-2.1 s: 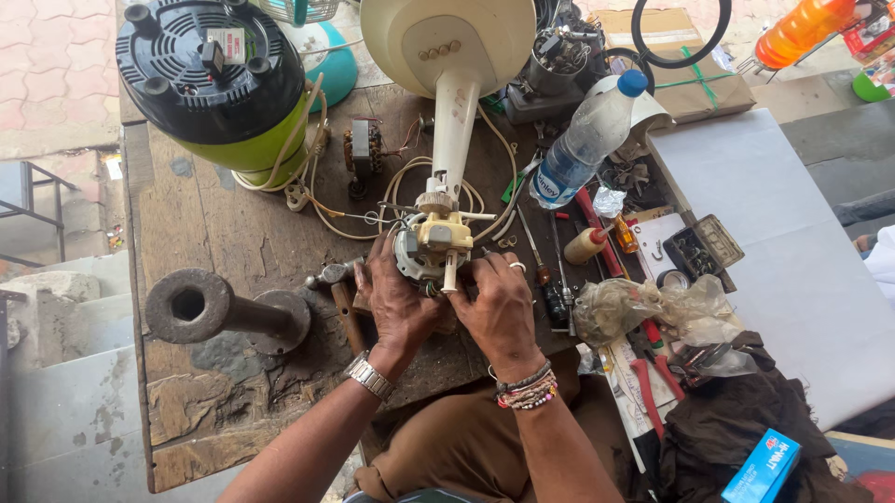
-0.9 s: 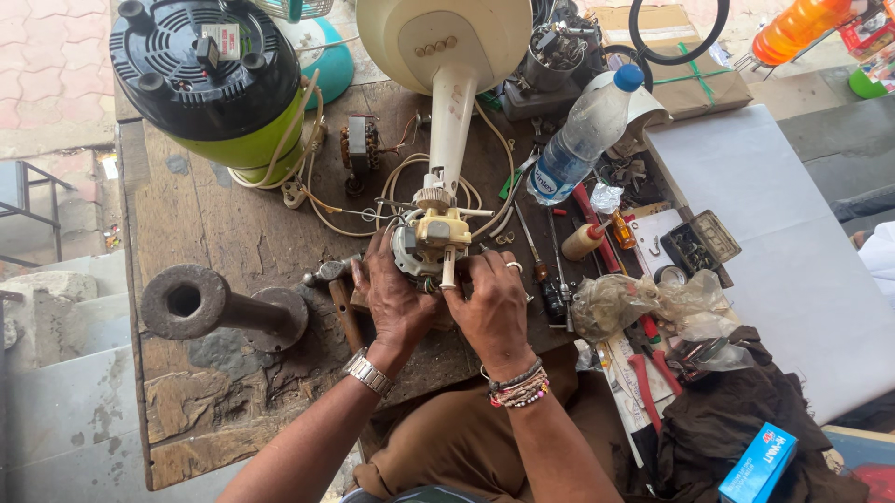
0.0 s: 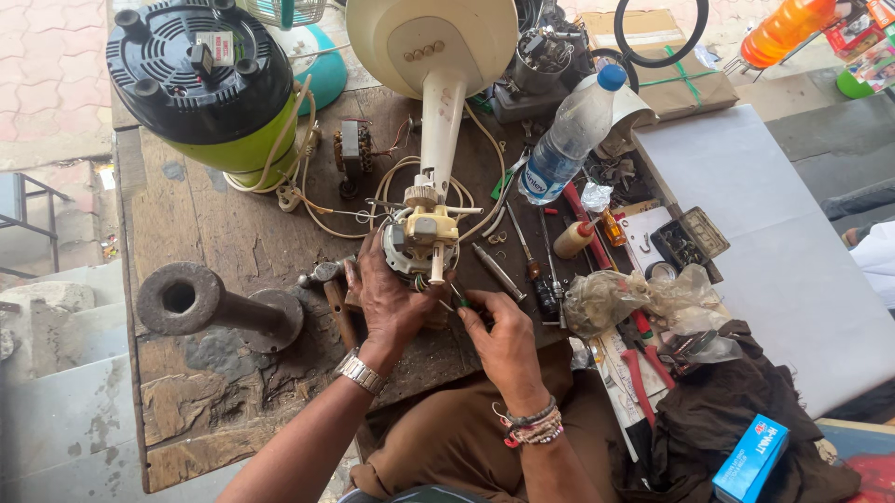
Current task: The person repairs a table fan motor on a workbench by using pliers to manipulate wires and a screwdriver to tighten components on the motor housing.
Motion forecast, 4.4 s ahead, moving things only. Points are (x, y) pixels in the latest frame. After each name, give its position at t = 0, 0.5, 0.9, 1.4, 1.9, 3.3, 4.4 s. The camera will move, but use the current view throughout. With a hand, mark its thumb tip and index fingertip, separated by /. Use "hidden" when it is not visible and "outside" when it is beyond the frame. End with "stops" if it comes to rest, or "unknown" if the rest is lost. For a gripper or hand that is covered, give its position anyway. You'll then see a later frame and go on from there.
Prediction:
cream table fan with exposed motor: (438, 133) (440, 131) (438, 127) (438, 127) (438, 127) (449, 131) (456, 129)
small green-handled screwdriver: (460, 300) (492, 314) (462, 364) (378, 328) (336, 234) (415, 263) (427, 246)
brown wooden block: (431, 313) (431, 313) (431, 313) (431, 313) (391, 295) (458, 303) (458, 303)
left hand: (451, 279)/(383, 228) (380, 256)/(378, 231) (414, 346)/(412, 336) (376, 349)/(382, 324) (347, 252)/(359, 235) (425, 276)/(419, 261) (418, 257)/(416, 255)
right hand: (463, 310)/(470, 295) (490, 327)/(488, 312) (450, 372)/(461, 352) (433, 345)/(457, 310) (429, 324)/(473, 270) (447, 243)/(484, 183) (490, 231)/(512, 186)

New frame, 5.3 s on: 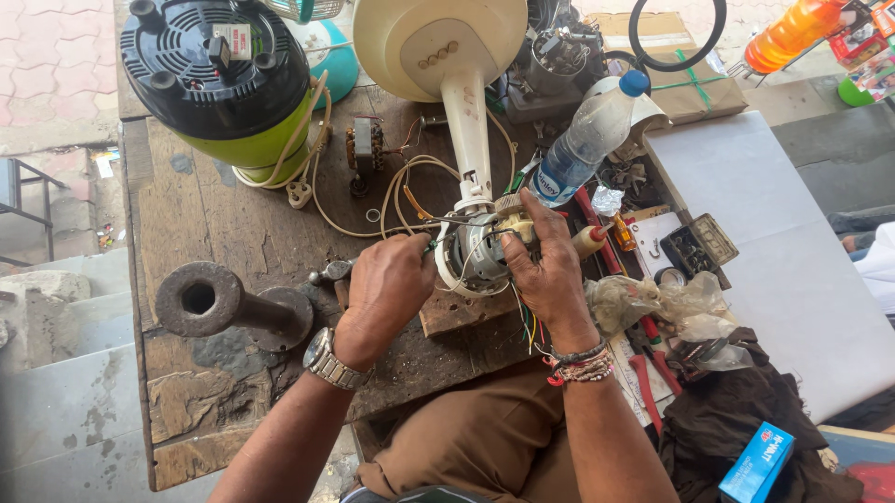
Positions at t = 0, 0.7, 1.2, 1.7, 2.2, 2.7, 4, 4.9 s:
left hand: (426, 252)/(421, 251) (434, 253)/(418, 270) (440, 252)/(420, 276) (439, 254)/(422, 273) (439, 260)/(434, 280) (432, 266)/(431, 281) (439, 257)/(438, 254) (436, 258)/(438, 257)

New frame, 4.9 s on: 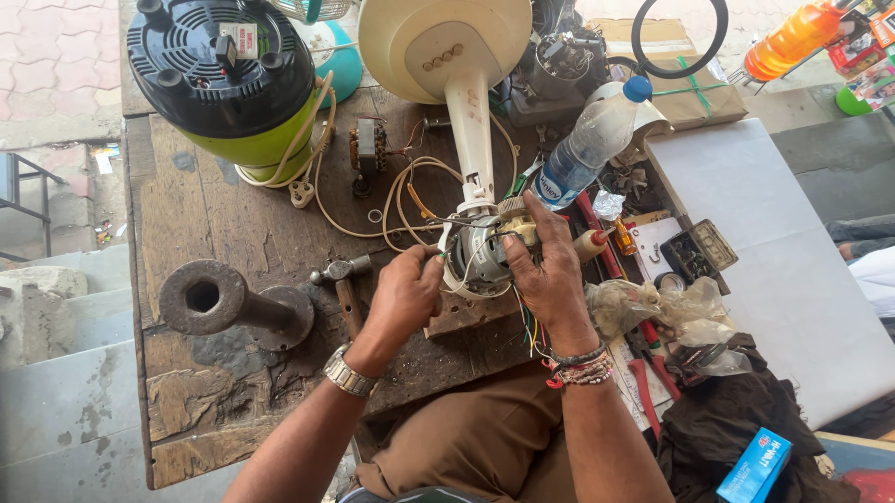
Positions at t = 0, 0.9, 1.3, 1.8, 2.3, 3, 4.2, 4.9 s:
small green-handled screwdriver: (442, 256) (444, 257) (442, 256) (442, 256) (441, 255) (412, 251) (426, 254) (436, 260)
left hand: (441, 258)/(442, 257) (441, 263)/(443, 255) (439, 264)/(443, 255) (438, 263)/(445, 254) (439, 263)/(444, 253) (428, 250)/(417, 248) (446, 256)/(451, 241) (458, 237)/(459, 245)
right hand: (507, 240)/(528, 195) (505, 239)/(528, 194) (505, 241)/(527, 195) (469, 225)/(476, 221) (475, 232)/(486, 220) (469, 233)/(484, 211) (468, 232)/(483, 213) (466, 231)/(478, 215)

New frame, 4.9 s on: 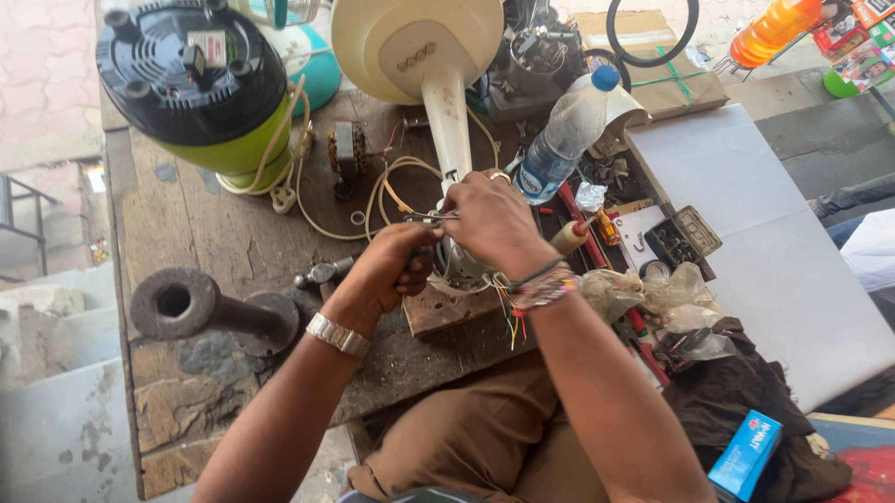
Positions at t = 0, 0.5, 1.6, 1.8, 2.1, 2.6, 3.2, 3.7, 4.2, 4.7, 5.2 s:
thin dark-handled screwdriver: hidden (552, 278) (524, 202) hidden hidden hidden (510, 163) (507, 166) hidden hidden hidden
left hand: (435, 232)/(438, 240) (440, 248)/(444, 227) (452, 249)/(456, 239) (451, 247)/(454, 232) stops
right hand: (443, 225)/(455, 209) (552, 281)/(553, 272) (500, 210)/(511, 203) (455, 220)/(457, 207) (456, 218)/(465, 210) (458, 222)/(465, 211) (460, 217)/(462, 202) (453, 197)/(460, 197) (441, 192)/(463, 204) (458, 216)/(474, 207) (457, 215)/(465, 210)

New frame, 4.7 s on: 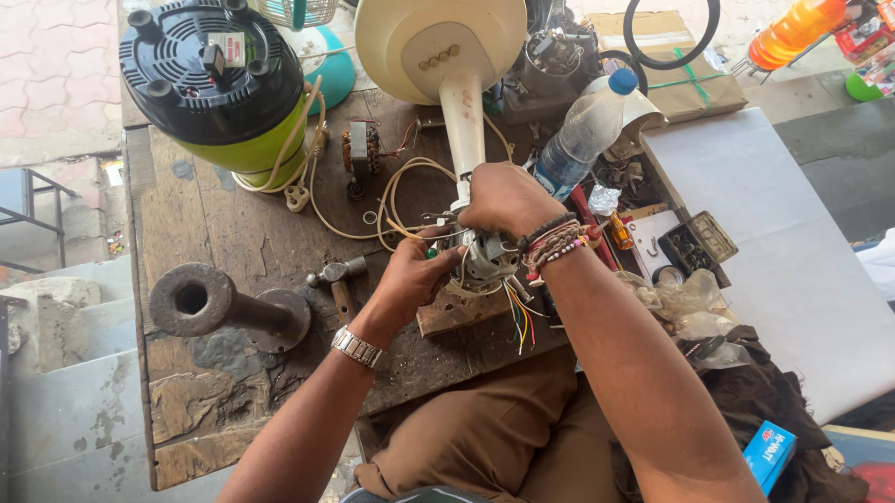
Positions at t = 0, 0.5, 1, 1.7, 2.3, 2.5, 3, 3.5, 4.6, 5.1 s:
right hand: (471, 219)/(487, 210) (470, 217)/(478, 213) (465, 225)/(476, 216) (462, 225)/(479, 214) (458, 221)/(477, 211) (466, 221)/(480, 212) (466, 209)/(479, 206) (475, 214)/(485, 205) (476, 219)/(471, 212) (463, 216)/(468, 192)

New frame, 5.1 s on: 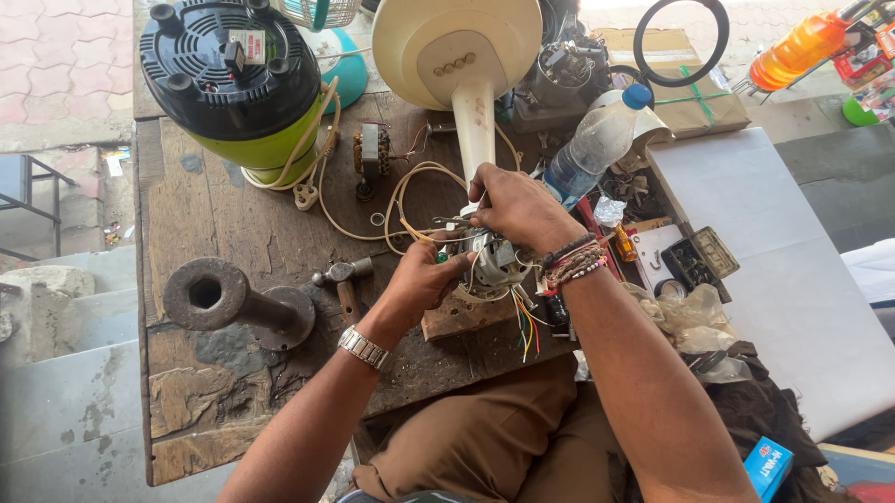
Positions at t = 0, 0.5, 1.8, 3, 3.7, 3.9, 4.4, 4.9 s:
right hand: (475, 219)/(481, 196) (480, 220)/(482, 210) (478, 230)/(487, 221) stops

